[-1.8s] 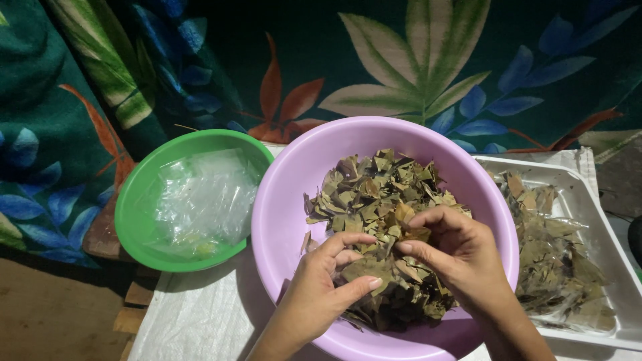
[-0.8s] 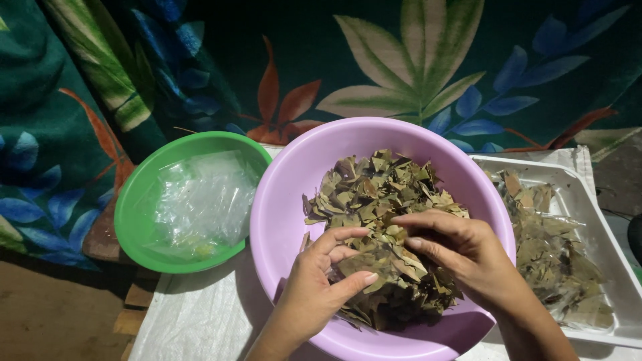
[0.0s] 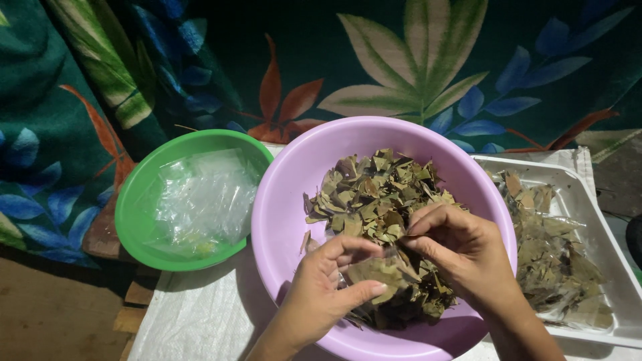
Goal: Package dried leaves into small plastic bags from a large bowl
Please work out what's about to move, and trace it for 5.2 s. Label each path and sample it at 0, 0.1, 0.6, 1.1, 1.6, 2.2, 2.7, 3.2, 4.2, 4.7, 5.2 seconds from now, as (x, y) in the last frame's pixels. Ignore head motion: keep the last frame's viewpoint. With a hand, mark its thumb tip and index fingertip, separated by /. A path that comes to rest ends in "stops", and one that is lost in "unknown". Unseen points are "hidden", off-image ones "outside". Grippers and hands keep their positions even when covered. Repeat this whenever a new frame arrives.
small clear plastic bag of leaves: (379, 273) (381, 278) (384, 286) (386, 279) (386, 268) (384, 282) (384, 277) (370, 281) (381, 266) (385, 264) (453, 263)
left hand: (385, 286)/(380, 251) (389, 291)/(390, 256) (392, 296)/(396, 263) (394, 293)/(395, 250) (391, 285)/(385, 231) (392, 298)/(390, 232) (391, 292)/(390, 228) (392, 295)/(386, 224) (392, 284)/(373, 213) (385, 283)/(383, 221) (378, 291)/(363, 230)
right hand: (408, 243)/(413, 241) (408, 245)/(412, 244) (429, 239)/(431, 235) (410, 252)/(405, 244) (426, 257)/(427, 244) (410, 268)/(410, 268) (407, 259)/(408, 249) (380, 279)/(387, 276) (410, 259)/(404, 255) (396, 275)/(388, 276) (492, 269)/(489, 254)

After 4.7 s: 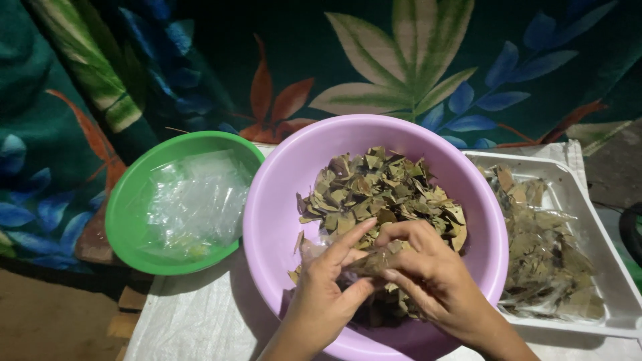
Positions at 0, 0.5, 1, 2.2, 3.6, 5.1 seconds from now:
small clear plastic bag of leaves: (377, 263) (445, 260) (535, 298) (618, 323) hidden hidden
small clear plastic bag: (311, 250) (311, 250) (311, 250) (311, 250) (311, 250) (330, 258)
left hand: (378, 282)/(375, 220) (371, 290)/(355, 229) (366, 291)/(355, 239) (359, 292)/(352, 245) (355, 280)/(350, 241) (317, 238)/(339, 242)
right hand: (388, 274)/(381, 275) (484, 265)/(481, 250) (554, 307)/(549, 303) outside (388, 215)/(396, 220) (425, 282)/(419, 275)

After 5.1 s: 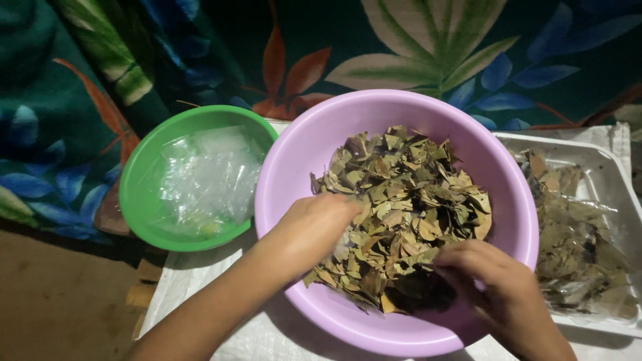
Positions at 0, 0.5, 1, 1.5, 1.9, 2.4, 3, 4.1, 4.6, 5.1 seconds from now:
small clear plastic bag: (341, 244) (337, 244) (338, 233) (332, 224) (367, 247) (385, 261) (397, 255) (359, 248) (370, 253) (359, 255)
left hand: (328, 225)/(351, 229) (324, 238)/(335, 217) (324, 237)/(333, 215) (314, 237)/(322, 211) (358, 262)/(358, 256) (368, 269)/(366, 267) (378, 258)/(374, 256) (342, 259)/(341, 263) (364, 262)/(363, 254) (362, 253)/(354, 246)
right hand: (442, 275)/(435, 268) (372, 258)/(379, 257) (359, 252)/(361, 244) (379, 227)/(341, 223) (441, 275)/(402, 233) (436, 262)/(436, 243) (458, 258)/(456, 243) (392, 248)/(394, 246) (388, 253)/(369, 242) (376, 282)/(366, 248)

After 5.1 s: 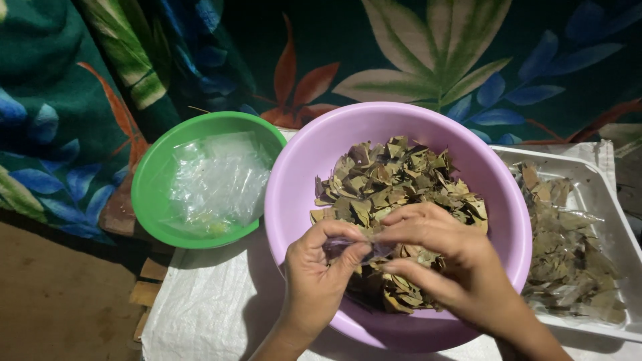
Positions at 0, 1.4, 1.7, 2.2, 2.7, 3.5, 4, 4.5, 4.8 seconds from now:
small clear plastic bag: (365, 251) (382, 244) (388, 257) (379, 252) (379, 256) (380, 260) (386, 260) (379, 253) (363, 244)
green dried leaf piece: hidden (398, 231) (403, 238) (425, 224) (426, 226) (395, 250) hidden hidden hidden
left hand: (370, 246)/(363, 239) (375, 249)/(378, 240) (388, 260)/(388, 249) (383, 257)/(382, 256) (381, 258)/(378, 256) (379, 255)/(381, 255) (391, 256)/(387, 250) (399, 258)/(393, 234) (354, 243)/(353, 235)
right hand: (384, 270)/(375, 239) (409, 236)/(405, 227) (407, 247)/(411, 247) (430, 230)/(433, 224) (439, 234)/(439, 227) (397, 263)/(404, 262) (404, 262)/(402, 259) (402, 252)/(401, 253) (404, 223)/(398, 223)

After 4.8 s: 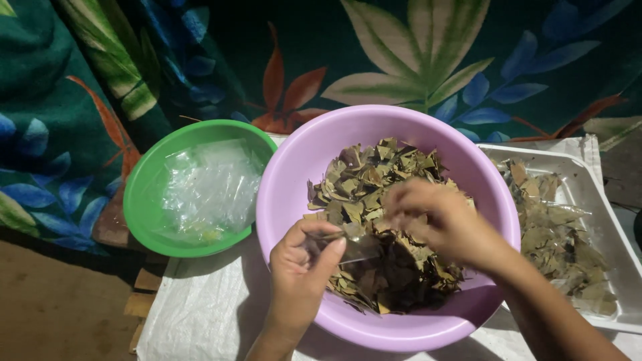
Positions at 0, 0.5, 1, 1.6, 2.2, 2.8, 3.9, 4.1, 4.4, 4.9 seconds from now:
small clear plastic bag: (351, 247) (347, 238) (356, 242) (366, 249) (372, 248) (380, 256) (379, 253) (370, 250) (347, 246) (348, 255)
brown dried leaf piece: hidden hidden (404, 221) (405, 223) (394, 242) (403, 242) (375, 249) (359, 247) (335, 244) (348, 249)
left hand: (342, 246)/(341, 238) (338, 241)/(335, 226) (352, 242)/(347, 222) (366, 251)/(364, 231) (373, 256)/(368, 229) (375, 259)/(381, 243) (382, 260)/(383, 237) (393, 259)/(386, 221) (351, 242)/(350, 234) (351, 247)/(343, 205)
right hand: (393, 224)/(387, 225) (385, 242)/(367, 237) (410, 231)/(400, 230) (419, 227)/(409, 222) (417, 245)/(387, 240) (425, 238)/(418, 234) (392, 250)/(397, 248) (385, 251)/(376, 249) (384, 248)/(379, 244) (363, 256)/(370, 252)

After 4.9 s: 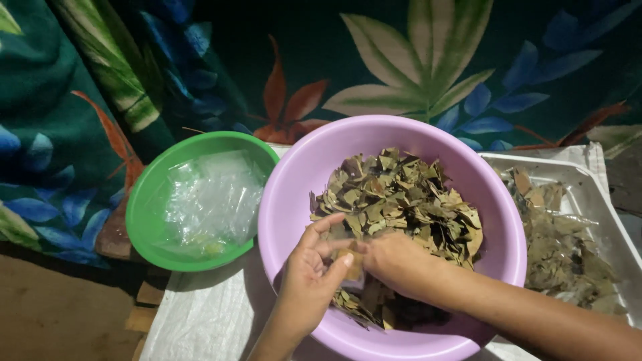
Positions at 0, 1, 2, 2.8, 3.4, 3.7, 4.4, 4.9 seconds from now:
small clear plastic bag: (349, 267) (379, 277) (380, 292) (385, 283) (377, 281) (384, 284) (378, 283) (370, 275)
brown dried leaf piece: (349, 261) (375, 273) (388, 286) hidden hidden hidden hidden hidden
left hand: (352, 258)/(344, 216) (383, 276)/(361, 216) (394, 291)/(376, 221) (384, 280)/(365, 217) (386, 282)/(363, 216) (387, 288)/(352, 212) (392, 293)/(359, 215) (383, 280)/(347, 216)
right hand: (364, 266)/(372, 262) (422, 252)/(417, 222) (395, 257)/(402, 240) (414, 278)/(397, 267) (385, 275)/(399, 276) (407, 275)/(398, 263) (390, 275)/(398, 276) (397, 277)/(387, 253)

